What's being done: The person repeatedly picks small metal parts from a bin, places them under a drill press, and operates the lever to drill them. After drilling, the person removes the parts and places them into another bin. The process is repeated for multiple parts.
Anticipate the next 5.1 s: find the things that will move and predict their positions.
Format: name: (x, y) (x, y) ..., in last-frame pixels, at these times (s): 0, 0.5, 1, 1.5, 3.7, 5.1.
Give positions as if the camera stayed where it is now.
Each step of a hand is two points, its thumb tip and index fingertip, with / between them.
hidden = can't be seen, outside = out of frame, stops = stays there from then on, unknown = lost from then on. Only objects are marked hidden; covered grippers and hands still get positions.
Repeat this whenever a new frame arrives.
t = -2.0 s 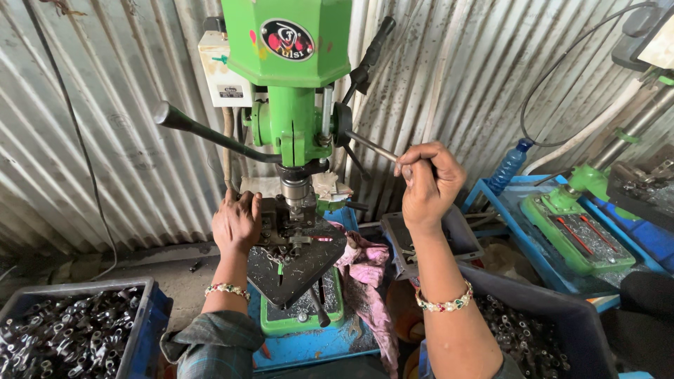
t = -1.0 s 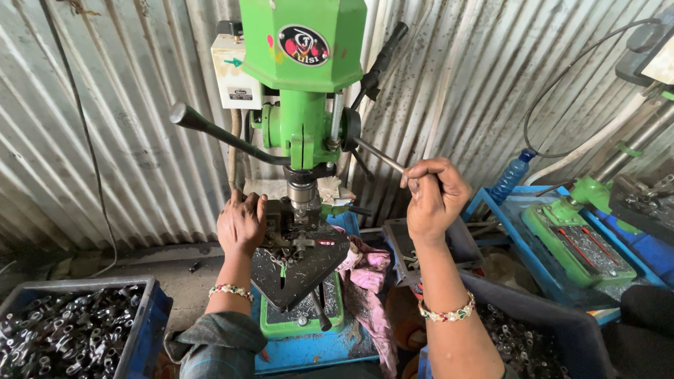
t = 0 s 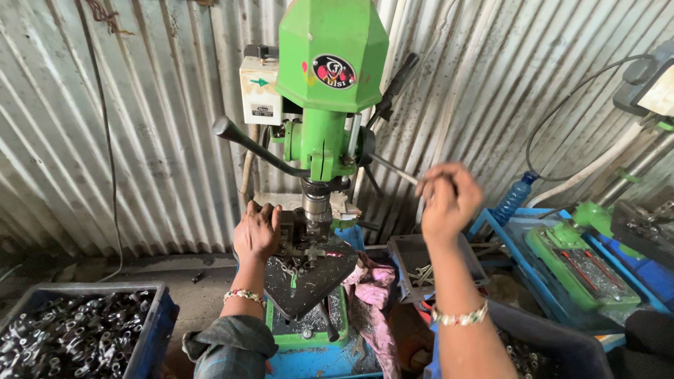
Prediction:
drill press feed lever: (394, 169) (400, 135) (403, 135) (401, 135) hidden (401, 138)
metal jig clamp lever: (272, 221) (266, 263) (267, 267) (267, 267) (267, 267) (258, 234)
bunch of small metal ring parts: hidden hidden (324, 249) (349, 266) hidden hidden
left hand: (278, 207)/(270, 211) (251, 264)/(244, 262) (291, 239)/(325, 233) (316, 255)/(342, 268) (321, 274)/(317, 269) (267, 220)/(256, 228)
right hand: (440, 179)/(432, 177) (448, 90)/(438, 89) stops

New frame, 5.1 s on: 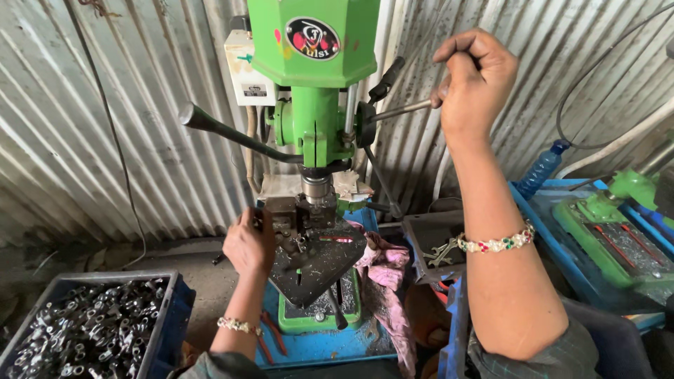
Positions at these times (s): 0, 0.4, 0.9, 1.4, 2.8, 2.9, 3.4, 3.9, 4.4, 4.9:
drill press feed lever: (402, 111) (403, 111) (400, 134) (399, 137) (398, 141) (397, 141) (398, 144) (398, 145) stops
metal jig clamp lever: (258, 221) (262, 201) (265, 211) (260, 199) stops
left hand: (267, 206)/(257, 214) (269, 191)/(260, 194) (263, 190)/(254, 199) (273, 187)/(263, 192) (277, 184)/(267, 199) stops
right hand: (458, 56)/(443, 57) (456, 58)/(446, 56) (437, 116)/(423, 119) (443, 134)/(434, 136) (450, 144)/(444, 151) (450, 145)/(444, 153) (449, 149)/(444, 157) (449, 153)/(442, 161) (448, 160)/(442, 168) (447, 165)/(441, 171)

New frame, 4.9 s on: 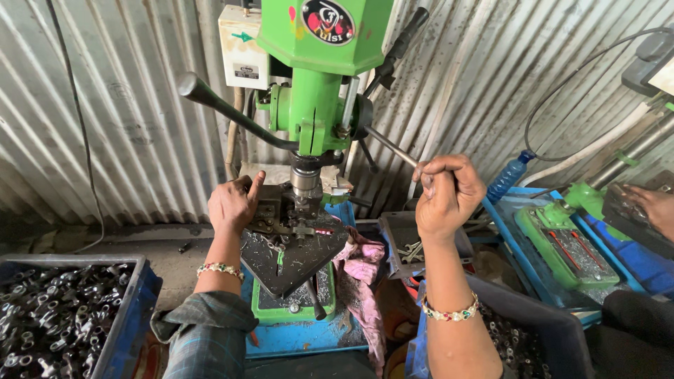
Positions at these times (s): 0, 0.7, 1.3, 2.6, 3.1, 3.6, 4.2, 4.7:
drill press feed lever: (393, 147) (394, 145) (404, 103) hidden hidden hidden (399, 103) (402, 103)
metal jig clamp lever: (244, 185) (239, 187) (245, 248) stops
left hand: (262, 174)/(250, 188) (252, 173)/(246, 184) (270, 234)/(283, 251) (341, 332)/(354, 338) (402, 335)/(403, 340) (294, 234)/(294, 225) (303, 232)/(296, 231) (308, 232)/(303, 230)
right hand: (437, 166)/(432, 171) (445, 156)/(438, 154) (459, 54)/(450, 51) unknown

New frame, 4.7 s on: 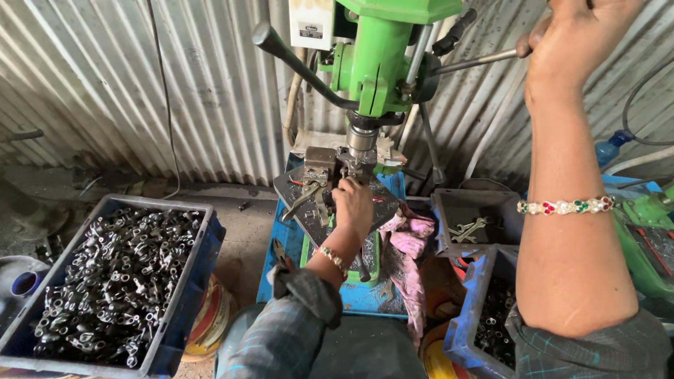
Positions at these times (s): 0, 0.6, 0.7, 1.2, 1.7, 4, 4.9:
drill press feed lever: (477, 62) (476, 62) (472, 64) (474, 64) (476, 62) (469, 94) (465, 100)
metal jig clamp lever: (300, 201) (300, 201) (300, 201) (300, 201) (300, 201) (317, 147) (317, 147)
small metal ring part: hidden (401, 220) (381, 211) (348, 180) (338, 170) hidden hidden
left hand: (359, 198)/(355, 196) (405, 222)/(404, 217) (387, 219)/(386, 205) (347, 188)/(347, 179) (347, 182)/(328, 162) (338, 145)/(316, 146) (336, 144)/(315, 149)
right hand: outside outside/(562, 9) outside/(553, 16) outside/(544, 2) outside/(550, 10) (519, 98)/(513, 99) (525, 109)/(519, 114)

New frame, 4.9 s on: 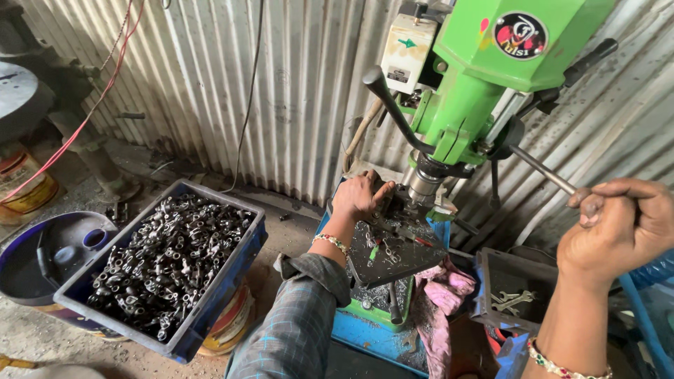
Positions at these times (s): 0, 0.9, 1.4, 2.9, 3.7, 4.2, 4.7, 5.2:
drill press feed lever: (543, 169) (540, 175) (537, 176) (564, 135) (562, 138) (563, 138) (560, 139) (558, 139)
metal jig clamp lever: (373, 181) (372, 180) (372, 180) (359, 231) (359, 231) (359, 231) (359, 231) (375, 212)
left hand: (394, 183)/(371, 183) (394, 183)/(372, 182) (394, 183)/(372, 181) (382, 207)/(417, 211) (400, 255)/(403, 256) (386, 228)/(387, 219) (386, 223)/(377, 215) (362, 183)/(344, 173)
right hand: (613, 193)/(605, 197) (604, 209)/(590, 215) (602, 213)/(586, 213) (665, 95)/(650, 89) (663, 95)/(645, 91) (668, 91)/(646, 90) (661, 80)/(638, 85) (654, 84)/(623, 93)

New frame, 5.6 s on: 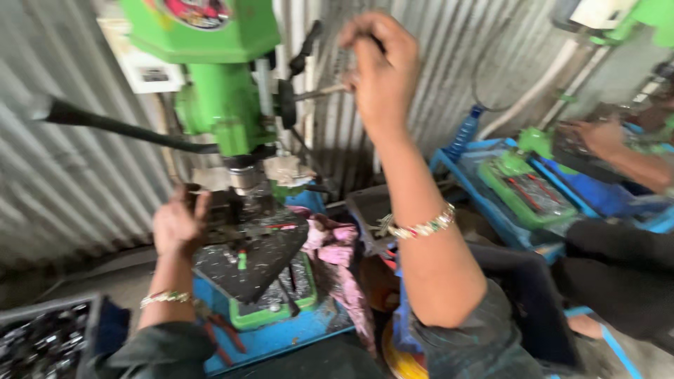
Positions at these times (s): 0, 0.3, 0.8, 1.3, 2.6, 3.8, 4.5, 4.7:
drill press feed lever: (320, 93) (322, 110) (323, 114) (322, 118) (321, 125) (321, 131) (321, 80) (322, 83)
metal jig clamp lever: (193, 198) (191, 199) (191, 198) (191, 197) (192, 197) (194, 196) (204, 256) (204, 256)
left hand: (206, 192)/(192, 191) (211, 189)/(198, 197) (212, 189)/(196, 196) (212, 188)/(199, 197) (213, 188)/(196, 196) (213, 188)/(197, 197) (252, 244)/(245, 246) (236, 214)/(279, 205)
right hand: (364, 41)/(351, 41) (370, 90)/(359, 95) (372, 102)/(359, 106) (371, 110)/(360, 115) (371, 129)/(360, 136) (367, 148)/(357, 155) (362, 16)/(351, 14) (365, 23)/(352, 23)

